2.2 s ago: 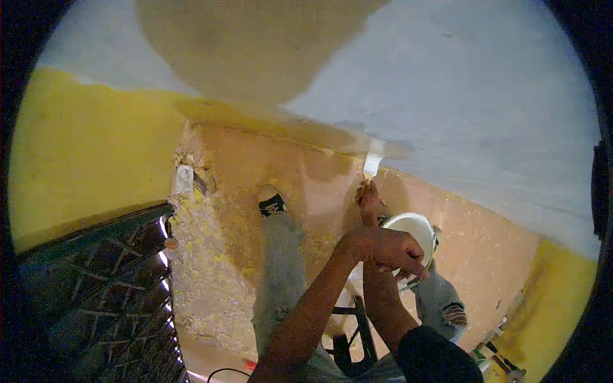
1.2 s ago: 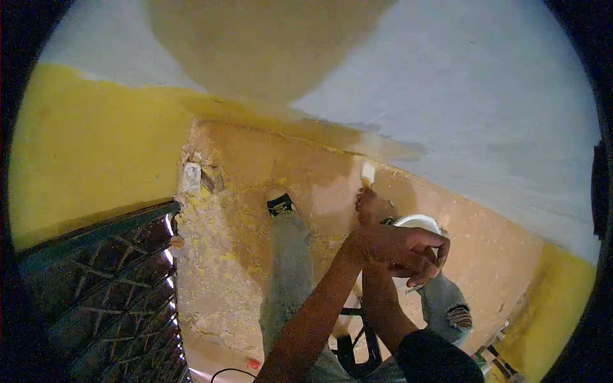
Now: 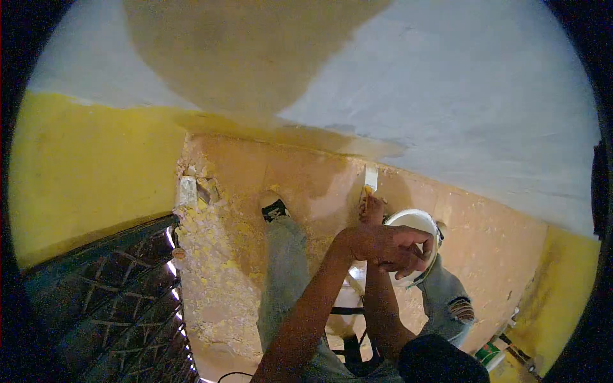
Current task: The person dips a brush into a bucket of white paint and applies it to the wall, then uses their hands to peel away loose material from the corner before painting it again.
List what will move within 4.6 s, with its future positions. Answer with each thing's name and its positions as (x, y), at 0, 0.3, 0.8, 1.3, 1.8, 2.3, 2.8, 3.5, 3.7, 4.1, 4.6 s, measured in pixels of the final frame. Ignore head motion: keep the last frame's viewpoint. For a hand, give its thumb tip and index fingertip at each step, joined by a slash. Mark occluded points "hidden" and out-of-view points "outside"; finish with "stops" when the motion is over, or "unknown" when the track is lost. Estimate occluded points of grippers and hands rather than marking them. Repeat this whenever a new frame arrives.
paintbrush with yellow and orange handle: (370, 188) (380, 198) (438, 271) (435, 300) (428, 301) (430, 302) (431, 245) (414, 257) (389, 262) (385, 265) (372, 254)
white paint bucket: (412, 235) (412, 235) (412, 235) (412, 235) (412, 235) (412, 235) (425, 258) (412, 262) (380, 265) (372, 265) (350, 251)
dark stool: (351, 337) (351, 337) (351, 337) (351, 337) (351, 337) (351, 337) (359, 330) (307, 321) (302, 321) stops
left hand: (424, 271)/(419, 264) (426, 267)/(421, 257) (414, 272)/(407, 280) (389, 317)/(390, 321) (397, 357)/(396, 354) (410, 326)/(409, 325) (387, 363)/(383, 362) (320, 357)/(313, 353) (326, 352)/(323, 347) (342, 273)/(336, 260) (315, 247)/(307, 236)
right hand: (369, 195)/(366, 200) (379, 216)/(376, 218) (432, 282)/(427, 283) (427, 309)/(427, 310) (423, 309)/(425, 305) (431, 310)/(433, 304) (430, 255)/(433, 250) (416, 265)/(419, 260) (396, 271)/(397, 265) (387, 276)/(389, 269) (377, 263)/(380, 257)

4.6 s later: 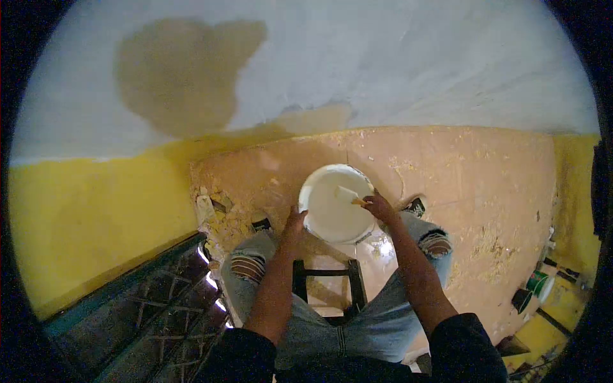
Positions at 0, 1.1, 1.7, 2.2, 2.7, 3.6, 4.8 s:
paintbrush with yellow and orange handle: (355, 200) (309, 215) (301, 228) (296, 209) (292, 205) (285, 206) (286, 204)
white paint bucket: (337, 204) (298, 210) (299, 212) (299, 212) (298, 209) stops
left hand: (308, 210)/(301, 204) (270, 211)/(264, 209) (245, 249)/(245, 241) (255, 219)/(255, 218) (273, 220)/(257, 212) stops
right hand: (362, 206)/(364, 201) (310, 218)/(313, 215) (310, 240)/(312, 231) (307, 213)/(308, 208) (296, 205)/(297, 202) (286, 208)/(290, 205) (288, 202)/(291, 205)

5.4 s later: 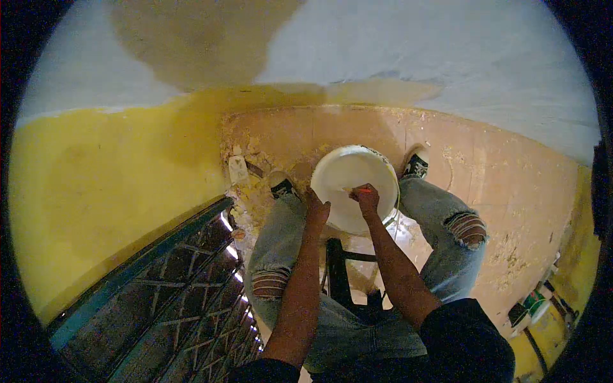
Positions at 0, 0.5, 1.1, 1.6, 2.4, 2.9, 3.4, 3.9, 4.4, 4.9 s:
paintbrush with yellow and orange handle: (352, 191) (343, 198) (343, 195) (337, 190) (354, 190) (342, 201) (335, 194) (332, 200) (362, 217) (372, 257)
left hand: (328, 203)/(308, 187) (322, 205)/(306, 188) (321, 207)/(308, 187) (323, 208)/(309, 186) (322, 206)/(311, 185) (322, 207)/(309, 185) (322, 207)/(309, 187) (322, 207)/(309, 188) (308, 206)/(303, 192) (331, 270)/(332, 249)
right hand: (354, 189)/(356, 190) (350, 195)/(352, 195) (346, 192)/(346, 192) (337, 192)/(336, 189) (358, 187)/(358, 185) (347, 196)/(346, 196) (335, 192)/(339, 195) (329, 201)/(332, 201) (374, 223)/(369, 220) (373, 277)/(367, 266)

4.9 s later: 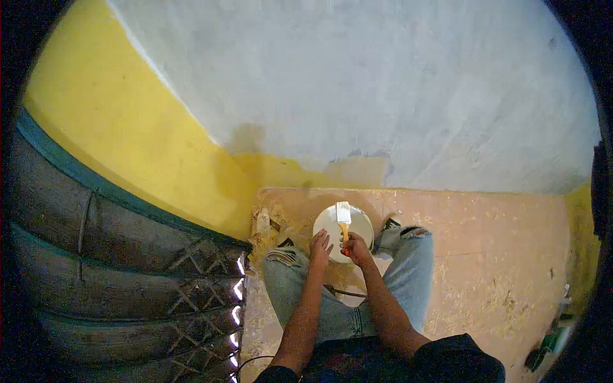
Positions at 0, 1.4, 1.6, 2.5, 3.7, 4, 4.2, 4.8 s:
paintbrush with yellow and orange handle: (344, 223) (231, 175) (231, 176) (237, 178) (235, 169) (238, 171) (252, 188) (243, 170)
left hand: (321, 234)/(323, 229) (223, 192)/(220, 190) (221, 190)/(217, 190) (211, 190)/(211, 190) (216, 189)/(216, 189) stops
right hand: (346, 237)/(342, 234) (229, 178)/(229, 180) (229, 177)/(229, 179) (238, 182)/(237, 183) (234, 174)/(233, 175) (238, 177)/(237, 177) (254, 191)/(252, 191) (243, 175)/(242, 175)

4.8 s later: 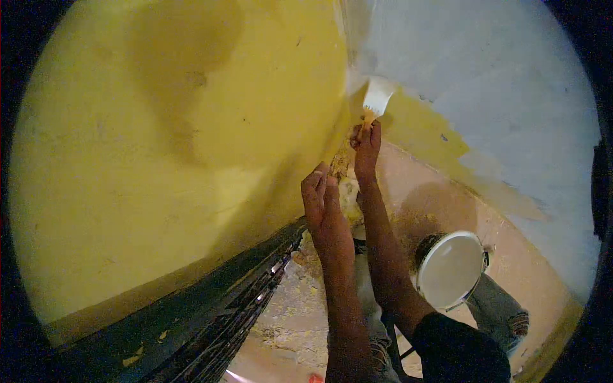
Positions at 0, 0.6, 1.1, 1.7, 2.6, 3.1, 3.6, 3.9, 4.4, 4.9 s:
paintbrush with yellow and orange handle: (371, 113) (371, 112) (380, 147) (393, 118) (404, 137) (416, 119) (400, 142) (408, 146) (432, 138) (410, 143)
left hand: (331, 180)/(325, 168) (337, 178)/(330, 168) (338, 180)/(331, 168) (343, 177)/(339, 166) (348, 174)/(342, 166) (356, 177)/(349, 168) (356, 175)/(346, 163) (363, 174)/(355, 165) (386, 166)/(380, 159) (397, 167)/(392, 158)
right hand: (369, 127)/(364, 124) (371, 122)/(366, 123) (378, 152)/(373, 152) (388, 135)/(380, 133) (403, 146)/(396, 143) (418, 128)/(405, 128) (399, 150)/(393, 149) (406, 151)/(397, 153) (427, 152)/(417, 149) (405, 147)/(400, 154)

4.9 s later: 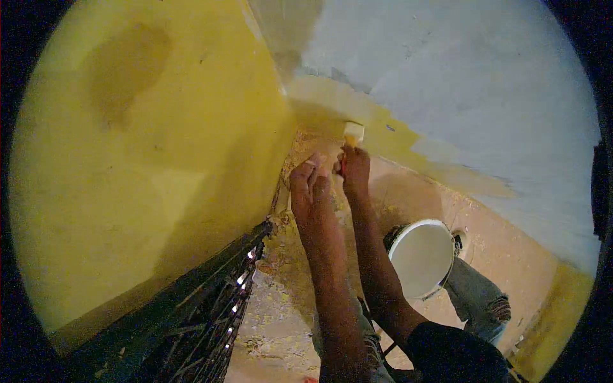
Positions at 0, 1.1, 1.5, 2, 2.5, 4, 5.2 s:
paintbrush with yellow and orange handle: (352, 140) (361, 158) (387, 127) (349, 151) (363, 134) (403, 142) (361, 141)
left hand: (322, 171)/(319, 161) (325, 169)/(319, 161) (323, 169)/(317, 160) (327, 172)/(320, 161) (327, 173)/(319, 162) (334, 169)/(329, 160) (332, 168)/(325, 159)
right hand: (348, 145)/(344, 152) (362, 166)/(356, 165) (392, 134)/(376, 136) (347, 158)/(342, 157) (366, 139)/(356, 139) (411, 154)/(396, 158) (361, 151)/(353, 151)

